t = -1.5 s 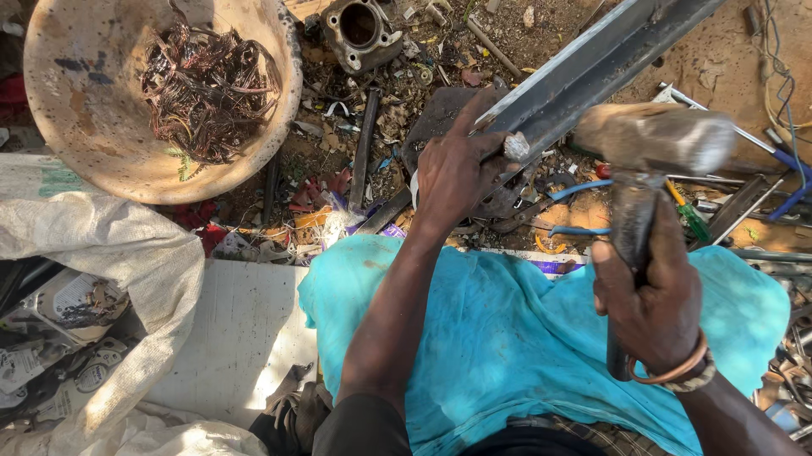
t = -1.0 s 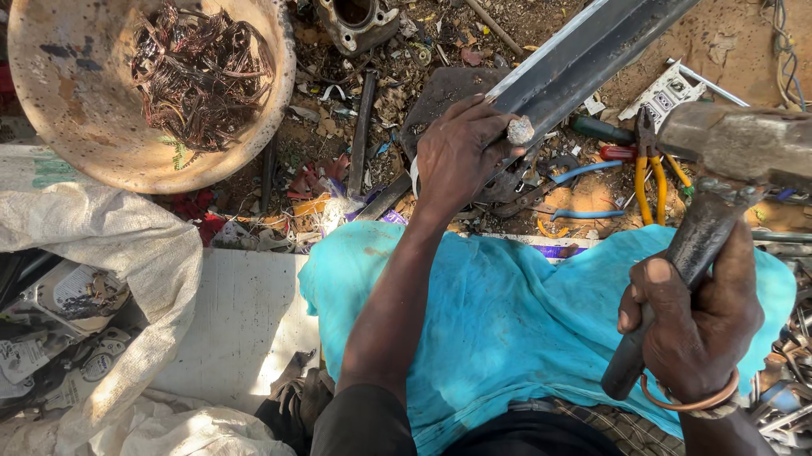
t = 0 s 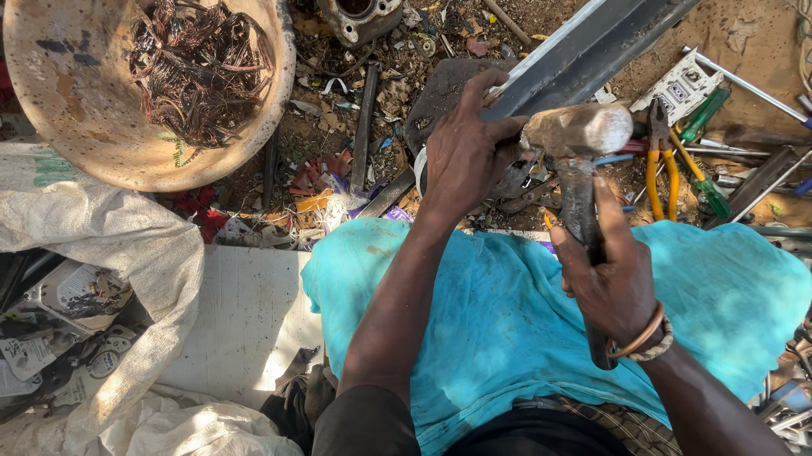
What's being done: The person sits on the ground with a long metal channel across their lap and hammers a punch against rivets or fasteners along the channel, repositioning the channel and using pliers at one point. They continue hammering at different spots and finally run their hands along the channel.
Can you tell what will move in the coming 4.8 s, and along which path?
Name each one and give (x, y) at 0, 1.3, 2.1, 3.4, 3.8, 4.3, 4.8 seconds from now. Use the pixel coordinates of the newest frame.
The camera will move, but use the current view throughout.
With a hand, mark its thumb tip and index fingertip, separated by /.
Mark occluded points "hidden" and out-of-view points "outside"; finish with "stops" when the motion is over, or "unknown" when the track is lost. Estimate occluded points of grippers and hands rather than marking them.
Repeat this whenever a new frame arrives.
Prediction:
steel hammer: (577, 203) (787, 231) (692, 218) (792, 228) (764, 240) (726, 228) (669, 210)
steel punch with mushroomed head: (528, 144) (517, 123) (530, 132) (523, 132) stops
right hand: (562, 242)/(602, 181) (710, 254)/(714, 265) (634, 251)/(664, 218) (709, 239)/(742, 226) (675, 260)/(717, 243) (651, 250)/(687, 228) (609, 243)/(639, 223)

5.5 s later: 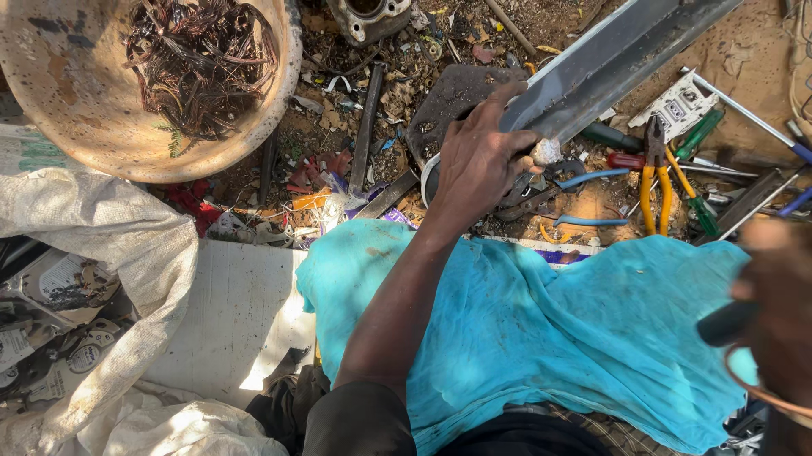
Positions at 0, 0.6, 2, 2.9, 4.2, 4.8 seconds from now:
steel hammer: (730, 323) (774, 332) (673, 226) (548, 283) (562, 216) (584, 248)
steel punch with mushroomed head: (543, 153) (542, 154) (525, 130) (369, 93) (385, 139) hidden
long grey metal channel: (615, 61) (607, 77) (599, 70) (585, 86) (585, 71) (576, 85)
small copper strip: hidden hidden hidden hidden (489, 91) (295, 46)
left hand: (535, 161)/(541, 138) (531, 158)/(541, 135) (528, 148)/(521, 111) (387, 101)/(376, 95) (475, 125)/(475, 102) (402, 98)/(410, 96)
right hand: (666, 247)/(708, 228) (727, 267)/(756, 258) (609, 263)/(629, 264) (544, 315)/(558, 269) (562, 249)/(565, 209) (574, 275)/(581, 237)

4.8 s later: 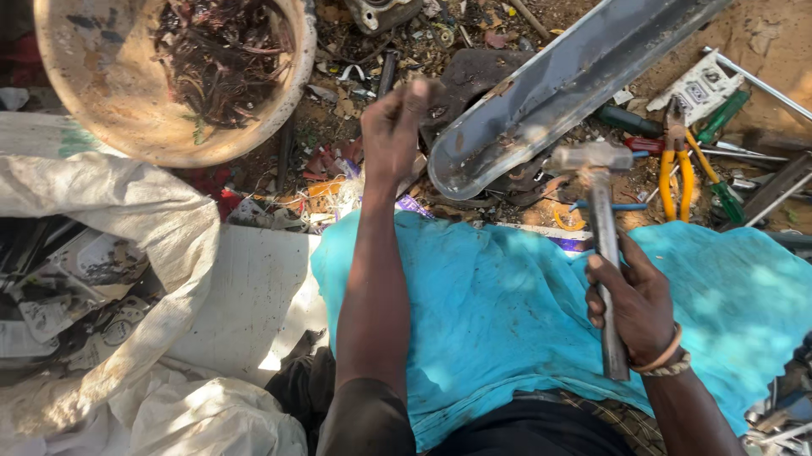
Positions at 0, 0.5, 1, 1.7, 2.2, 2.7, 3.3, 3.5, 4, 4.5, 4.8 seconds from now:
steel hammer: (604, 234) (572, 272) (568, 267) (572, 268) (571, 266) (791, 304) (762, 311) (659, 213) (629, 256) (568, 283) (563, 290)
steel punch with mushroomed head: hidden hidden (389, 79) (544, 133) (541, 138) (562, 143) (554, 141) (555, 142) (512, 89) (357, 55) (325, 118)
long grey metal channel: (590, 70) (590, 70) (590, 70) (590, 70) (606, 61) (620, 42) (614, 48) (607, 47) (593, 59) stops
small copper strip: (322, 44) (171, 1) stops
left hand: (420, 83)/(428, 83) (400, 114)/(400, 105) (422, 96)/(413, 84) (541, 150)/(543, 113) (528, 163)/(546, 123) (544, 172)/(556, 135) (530, 146)/(552, 128) (526, 139)/(546, 131) (513, 107)/(518, 76) (380, 55)/(366, 42) (451, 118)/(433, 116)
right hand: (592, 262)/(601, 225) (564, 285)/(567, 257) (560, 284)/(566, 254) (560, 283)/(567, 253) (557, 286)/(575, 253) (798, 306)/outside (782, 291)/outside (603, 251)/(629, 244) (591, 291)/(602, 283) (553, 299)/(550, 289) (566, 276)/(579, 255)

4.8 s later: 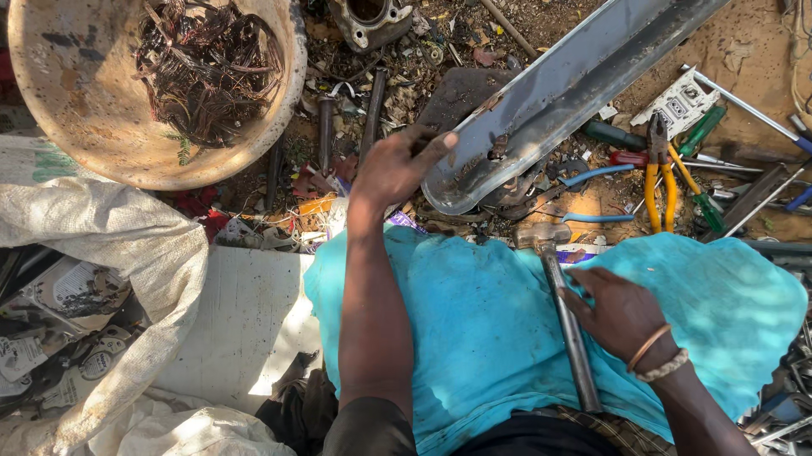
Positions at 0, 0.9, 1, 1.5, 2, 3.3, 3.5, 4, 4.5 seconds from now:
long grey metal channel: (584, 82) (564, 58) (562, 54) (556, 45) (563, 42) (587, 54) (581, 64) (575, 66) (588, 113)
left hand: (443, 136)/(425, 133) (431, 98)/(437, 94) (426, 92)/(431, 91) (420, 83)/(429, 87) (418, 81)/(424, 84) (419, 142)/(423, 112) (416, 139)/(420, 110) (352, 164)/(360, 133) (292, 226)/(296, 204)
right hand: (559, 289)/(570, 267) (521, 170)/(534, 157) (487, 183)/(498, 165) (472, 164)/(465, 124) (570, 170)/(571, 156) (602, 108)/(596, 108) (605, 78)/(601, 81) (553, 97)/(567, 90) (504, 163)/(520, 153)

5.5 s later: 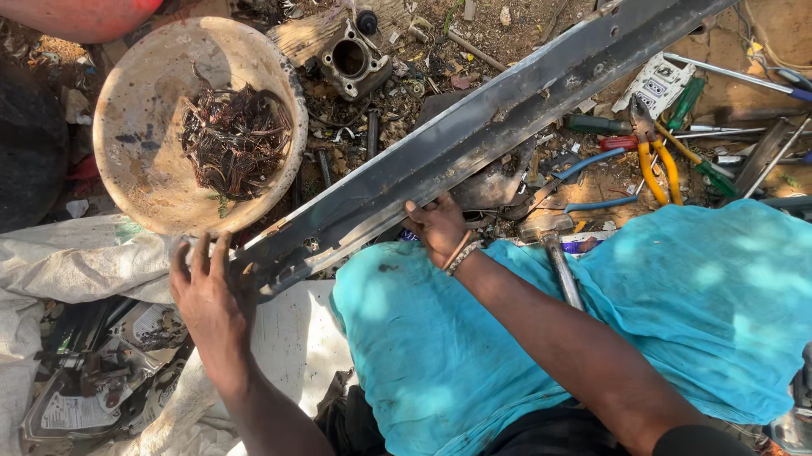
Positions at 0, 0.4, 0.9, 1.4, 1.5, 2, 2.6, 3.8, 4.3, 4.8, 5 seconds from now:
steel hammer: (565, 279) (565, 279) (565, 279) (570, 297) (569, 296) (577, 280) (531, 164) (592, 241) (575, 281) (572, 267) (568, 282)
long grey metal channel: (507, 120) (498, 122) (497, 122) (492, 126) (493, 125) (511, 114) (489, 119) (490, 123) (473, 128) stops
left hand: (242, 259)/(221, 235) (386, 167)/(379, 142) (375, 165)/(379, 158) (376, 167)/(380, 155) (376, 165)/(379, 153) (376, 167)/(381, 144) (383, 166)/(385, 137) (376, 160)/(382, 126) (455, 219)/(452, 213) (433, 211)/(428, 207) (441, 210)/(424, 193)
right hand: (405, 202)/(414, 184) (400, 213)/(398, 206) (474, 182)/(477, 140) (549, 287)/(567, 261) (553, 290)/(570, 270) (567, 282)/(561, 268) (530, 192)/(539, 176) (576, 274)/(585, 269) (572, 289)/(555, 279) (562, 276)/(558, 281) (569, 282)/(580, 259)

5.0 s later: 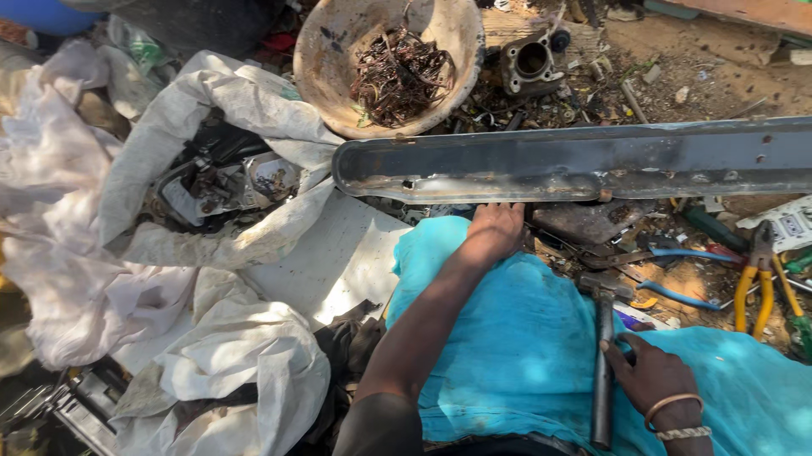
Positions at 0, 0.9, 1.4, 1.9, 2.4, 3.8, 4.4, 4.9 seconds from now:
steel hammer: (604, 348) (590, 347) (590, 347) (590, 347) (590, 347) (590, 347) (587, 364) (586, 369)
steel punch with mushroomed head: (455, 135) (455, 135) (455, 135) hidden hidden (534, 184) (583, 144) (584, 162)
long grey metal channel: (609, 162) (594, 167) (592, 172) (575, 139) (555, 130) (619, 171) stops
left hand: (524, 228)/(516, 207) (505, 233)/(502, 234) (501, 234)/(497, 233) (497, 219)/(492, 212) (480, 165)/(465, 164) (518, 208)/(524, 184) (588, 173)/(593, 156) (593, 187)/(592, 172)
right hand: (603, 351)/(623, 340) (601, 211)/(592, 195) (590, 215)/(579, 202) (620, 172)/(609, 161) (625, 140)/(617, 138) (561, 218)/(561, 207) (565, 280)/(575, 270) (566, 306)/(576, 297)

